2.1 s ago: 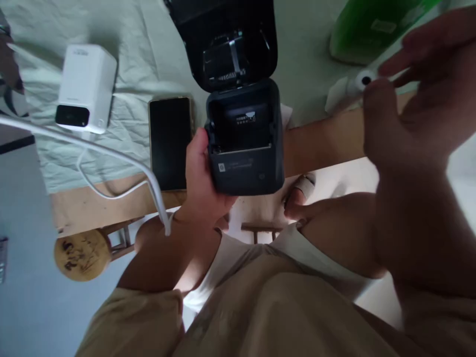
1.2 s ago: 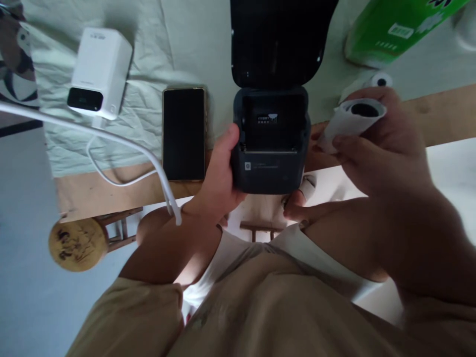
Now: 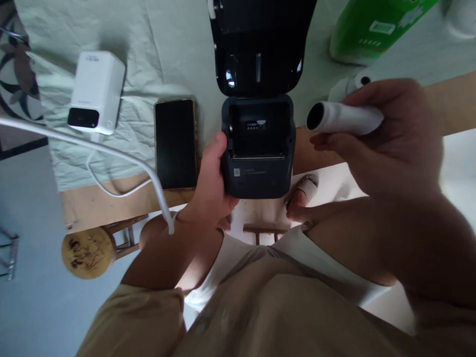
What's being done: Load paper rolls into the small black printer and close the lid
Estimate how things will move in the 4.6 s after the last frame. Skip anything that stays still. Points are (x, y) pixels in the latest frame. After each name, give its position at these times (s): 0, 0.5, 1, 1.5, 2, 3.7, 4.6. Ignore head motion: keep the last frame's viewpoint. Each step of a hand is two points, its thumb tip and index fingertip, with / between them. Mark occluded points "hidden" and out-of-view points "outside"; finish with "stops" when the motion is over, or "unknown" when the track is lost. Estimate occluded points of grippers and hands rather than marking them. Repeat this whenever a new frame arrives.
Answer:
small black printer: (257, 144) (259, 143) (261, 144) (265, 149) (269, 154) (280, 154) (275, 156)
thin white paper roll with wide black core: (345, 118) (324, 133) (344, 123) (305, 126) (293, 139) (274, 192) (264, 192)
right hand: (324, 142)/(335, 107) (325, 125)/(315, 112) (317, 144)/(330, 117) (289, 148)/(315, 122) (274, 157)/(280, 127) (291, 163)/(288, 118) (286, 191)/(301, 126)

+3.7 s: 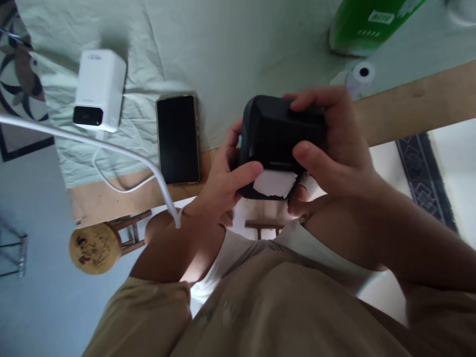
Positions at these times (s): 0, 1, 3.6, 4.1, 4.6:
small black printer: (280, 145) (275, 147) (270, 144) (270, 143) (274, 146)
thin white paper roll with wide black core: (274, 181) (268, 181) hidden (407, 67) (407, 67)
thick white paper roll with narrow core: (357, 78) (357, 78) hidden (274, 137) (275, 148)
left hand: (264, 159)/(259, 124) (233, 117)/(255, 135) (259, 137)/(263, 135) (263, 138)/(261, 133) (267, 167)/(255, 139)
right hand: (291, 152)/(287, 109) (286, 181)/(300, 116) unknown

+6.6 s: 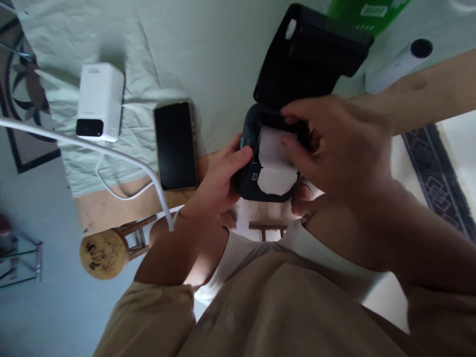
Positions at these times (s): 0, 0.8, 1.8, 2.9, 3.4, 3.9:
small black printer: (273, 151) (265, 143) (263, 146) (261, 149) (263, 148) (260, 149)
thin white paper roll with wide black core: (400, 65) (400, 65) (406, 43) (264, 153) (265, 176) (258, 178)
thick white paper roll with narrow core: (276, 149) (355, 97) (322, 92) stops
left hand: (256, 140)/(266, 141) (246, 129)/(253, 134) (244, 132)/(252, 139) (260, 166)/(248, 133) (262, 170)/(248, 136) (233, 138)/(244, 144)
right hand: (288, 139)/(285, 122) (343, 96)/(339, 91) (385, 74)/outside unknown

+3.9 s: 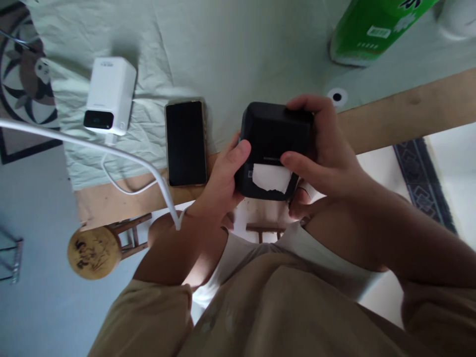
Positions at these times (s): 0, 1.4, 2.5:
thin white paper roll with wide black core: (271, 177) (284, 147) (409, 82)
left hand: (250, 137)/(257, 144) (259, 139)/(270, 142) (263, 136)/(267, 143)

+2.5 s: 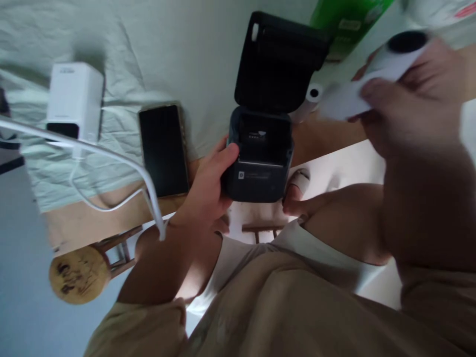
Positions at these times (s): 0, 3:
thin white paper roll with wide black core: (378, 75) (340, 84)
thick white paper roll with narrow core: (308, 100) (255, 188)
left hand: (239, 139)/(246, 146) (249, 164)/(244, 145)
right hand: (344, 87)/(366, 75) (261, 171)/(259, 111)

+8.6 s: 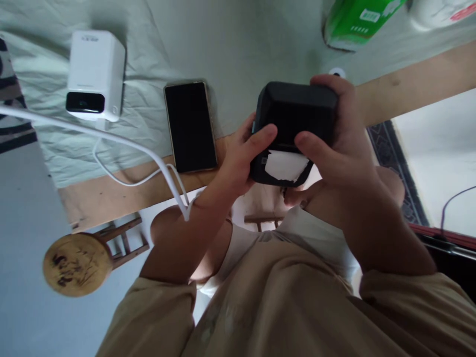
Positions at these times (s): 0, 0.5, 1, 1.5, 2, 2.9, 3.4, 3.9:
thin white paper roll with wide black core: hidden (285, 165) hidden (301, 140) (399, 98) (362, 74) stops
thick white paper roll with narrow core: (336, 74) (336, 74) (336, 74) (336, 74) (336, 74) (335, 82) (308, 105) (283, 127)
left hand: (276, 118)/(281, 123) (259, 108)/(275, 122) (279, 113)/(282, 125) (284, 121)/(287, 124) (259, 107)/(273, 120) unknown

